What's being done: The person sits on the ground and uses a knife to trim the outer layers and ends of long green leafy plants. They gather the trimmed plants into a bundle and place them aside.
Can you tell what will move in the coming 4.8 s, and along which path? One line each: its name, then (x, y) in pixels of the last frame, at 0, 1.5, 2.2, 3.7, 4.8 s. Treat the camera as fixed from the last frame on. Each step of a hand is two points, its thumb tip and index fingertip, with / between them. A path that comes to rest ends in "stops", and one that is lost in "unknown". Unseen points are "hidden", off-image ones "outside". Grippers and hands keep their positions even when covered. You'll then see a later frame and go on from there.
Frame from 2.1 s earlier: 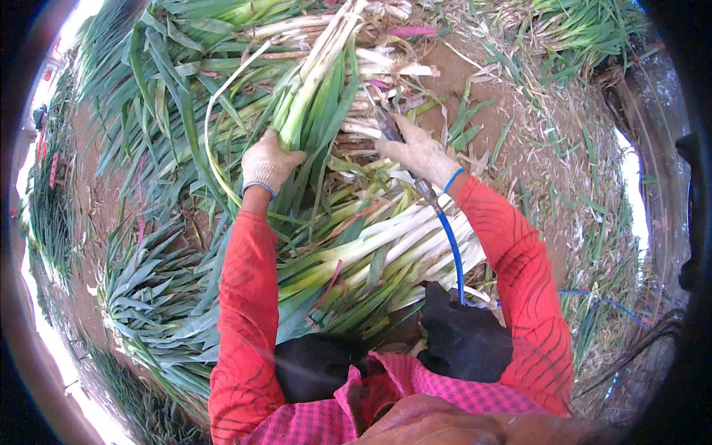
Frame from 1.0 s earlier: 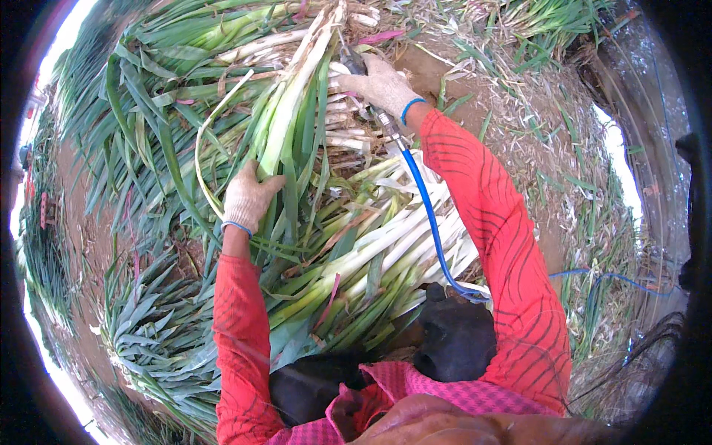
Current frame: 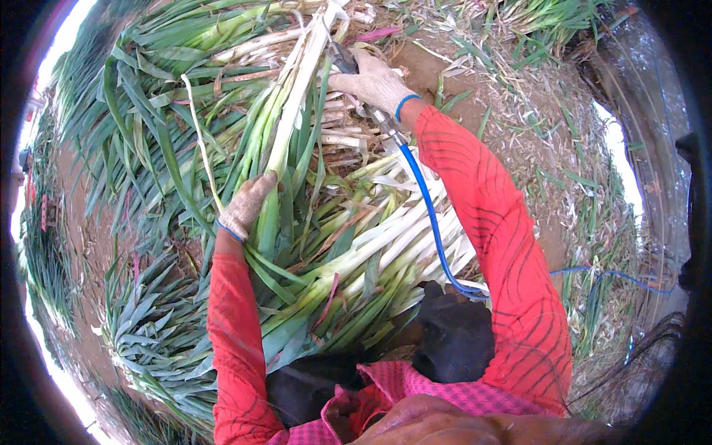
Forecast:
air knife with blue hose: (344, 60) (350, 114) (339, 59) (357, 175) (377, 105)
handful of leeks: (278, 142) (268, 130) (271, 130) (298, 146) (308, 157)
left hand: (274, 174)/(276, 186) (274, 163)/(254, 155) (279, 169)/(266, 164) (298, 161)/(288, 154) (295, 176)/(284, 175)
right hand: (329, 83)/(344, 64) (338, 141)/(352, 113) (326, 82)/(346, 68) (359, 208)/(362, 172) (365, 124)/(380, 117)

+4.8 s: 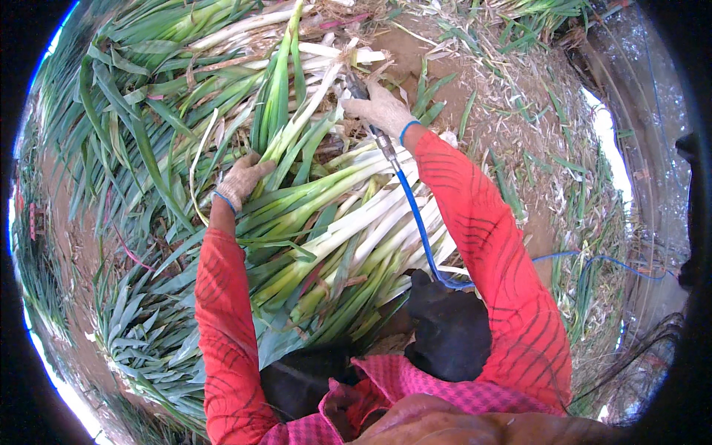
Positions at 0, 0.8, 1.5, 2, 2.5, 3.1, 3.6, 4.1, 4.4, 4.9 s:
air knife with blue hose: (356, 89) (398, 105) (361, 128) (371, 122) (335, 191) (325, 195) (320, 198) (313, 113) (315, 60) (310, 65)
handful of leeks: (280, 145) (309, 208) (309, 208) hidden hidden hidden hidden hidden hidden hidden
single long leek: (278, 78) (278, 78) (297, 79) (155, 5) (286, 134) (280, 150) (278, 147) (277, 154) (275, 168) (268, 181)
left hand: (273, 165)/(262, 165) (326, 179)/(305, 173) (293, 121)/(276, 99) outside (292, 165)/(268, 152) (285, 173)/(261, 149) (281, 173)/(262, 156) (289, 176)/(262, 153) (288, 190)/(262, 164) (279, 200)/(262, 177)
right hand: (343, 109)/(359, 101) (383, 123)/(397, 101) (351, 155)/(362, 122) (356, 145)/(367, 107) (336, 216)/(332, 165) (327, 216)/(329, 165) (319, 218)/(319, 169) (303, 138)/(315, 95) (301, 81)/(322, 51) (298, 89)/(311, 57)

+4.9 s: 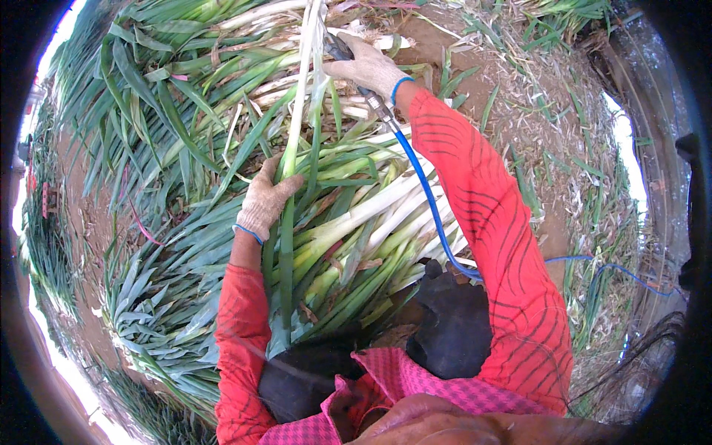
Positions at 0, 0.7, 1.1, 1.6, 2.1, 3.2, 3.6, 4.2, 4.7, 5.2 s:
air knife with blue hose: (337, 48) (441, 148) (422, 158) (397, 168) (534, 177) (527, 228) stops
single long leek: (290, 159) (298, 262) (314, 164) (335, 167) hidden hidden hidden hidden hidden hidden
large bundle of trimmed leeks: (345, 228) (345, 228) (345, 228) (345, 228) (360, 217) (373, 218) (347, 202) (342, 202) (364, 226) (383, 234)
left hand: (300, 179)/(284, 156) (288, 303)/(283, 264) (306, 198)/(303, 165) (392, 145)/(392, 138) (325, 154)/(295, 144) (376, 175)/(352, 171) (293, 167)/(309, 171) (316, 148)/(291, 140) (386, 201)/(354, 207) (384, 239)/(366, 185)
right hand: (325, 71)/(338, 41) (442, 174)/(435, 127) (421, 178)/(420, 144) (396, 190)/(405, 134) (524, 174)/(543, 173) (453, 200)/(436, 196) (428, 184)/(415, 169) (437, 204)/(440, 203) (424, 214)/(414, 203) (431, 238)/(429, 219)

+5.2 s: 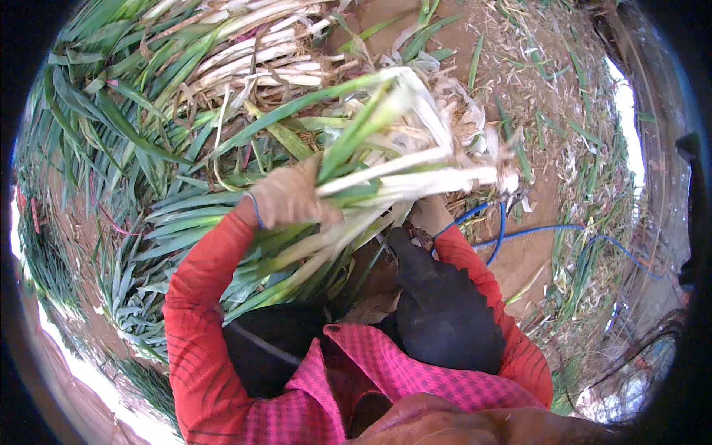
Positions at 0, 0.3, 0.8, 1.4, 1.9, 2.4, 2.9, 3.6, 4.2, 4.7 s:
large bundle of trimmed leeks: (350, 200) (327, 204) (250, 154) (261, 177) hidden (113, 314) (151, 315) stops
bunch of peeled leek leaves: hidden hidden hidden hidden hidden hidden (254, 201) (260, 193) (246, 186) (147, 233)
left hand: (339, 219)/(321, 156) (295, 228)/(272, 160) (201, 151)/(186, 128) (214, 183)/(206, 144) unknown
right hand: (402, 204)/(398, 183) (403, 180)/(399, 161) (266, 95)/(278, 68) (332, 115)/(317, 115) unknown

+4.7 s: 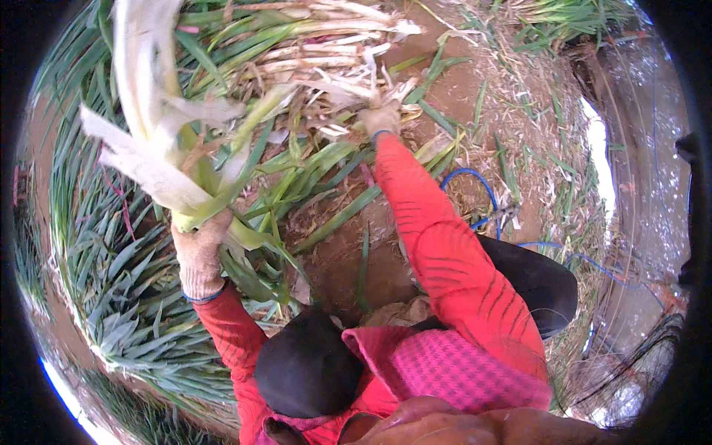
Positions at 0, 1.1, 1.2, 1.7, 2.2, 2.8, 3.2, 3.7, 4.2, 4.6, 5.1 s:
air knife with blue hose: (506, 217) (506, 217) (506, 217) (506, 217) (506, 217) (506, 217) (509, 211) (512, 157) (306, 117) (261, 77) (271, 78)
bunch of peeled leek leaves: (195, 195) (114, 328) (100, 318) hidden hidden hidden hidden hidden hidden hidden hidden
thin leek stalk: hidden hidden hidden (286, 106) (357, 188) (495, 87) (507, 114) stops
left hand: (224, 210)/(208, 187) (87, 322)/(78, 305) (79, 331)/(73, 324) (144, 296)/(132, 294) (238, 254)/(231, 246) (261, 278)/(251, 267) (308, 291)/(302, 271) (328, 249)/(312, 231) (299, 90)/(314, 103) (259, 59)/(262, 66) (276, 64)/(274, 71)
right hand: (361, 111)/(396, 103) (306, 81)/(329, 68) (315, 81)/(329, 72) (327, 116)/(342, 107) (353, 178)/(364, 171) (588, 135)/(600, 128) (491, 218)/(499, 218) (491, 167)/(498, 159) (402, 173)/(406, 166) (411, 288)/(412, 291) (398, 256)/(404, 256)

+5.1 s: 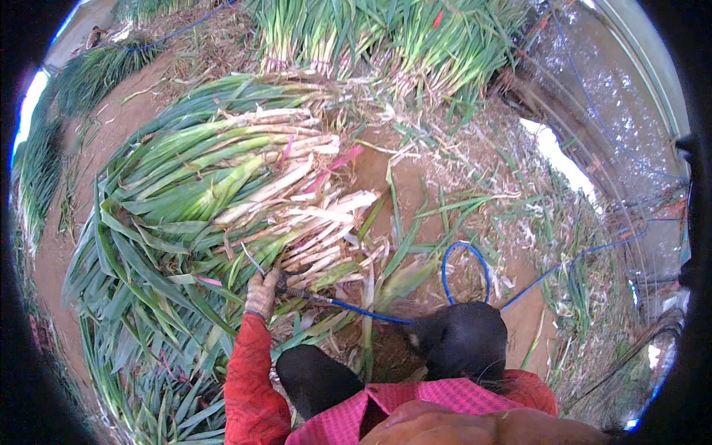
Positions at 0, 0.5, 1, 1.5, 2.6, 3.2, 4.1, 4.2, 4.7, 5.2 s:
air knife with blue hose: (278, 284) (274, 277) (324, 236) (363, 201) (364, 222) (355, 261) (387, 305) (389, 302) (361, 222) (337, 169)
handful of leeks: hidden hidden (202, 153) (205, 143) (303, 232) (324, 240) (343, 252) (343, 252) (342, 247) (342, 245)
left hand: (276, 268)/(273, 268) (272, 263)/(273, 268) (321, 210)/(325, 217) (184, 140)/(161, 137) (299, 255)/(266, 251) (329, 243)/(320, 240) (338, 272)/(324, 252) (338, 273)/(325, 251) (338, 270)/(321, 255) (337, 270)/(326, 257)
right hand: (423, 361)/(428, 357) (450, 292)/(450, 276) (326, 253)/(317, 203) (359, 220)/(363, 190) (360, 243)/(361, 211) (363, 278)/(350, 240) (394, 318)/(377, 291) (392, 314)/(380, 286) (359, 241)/(357, 204) (336, 189)/(332, 158)

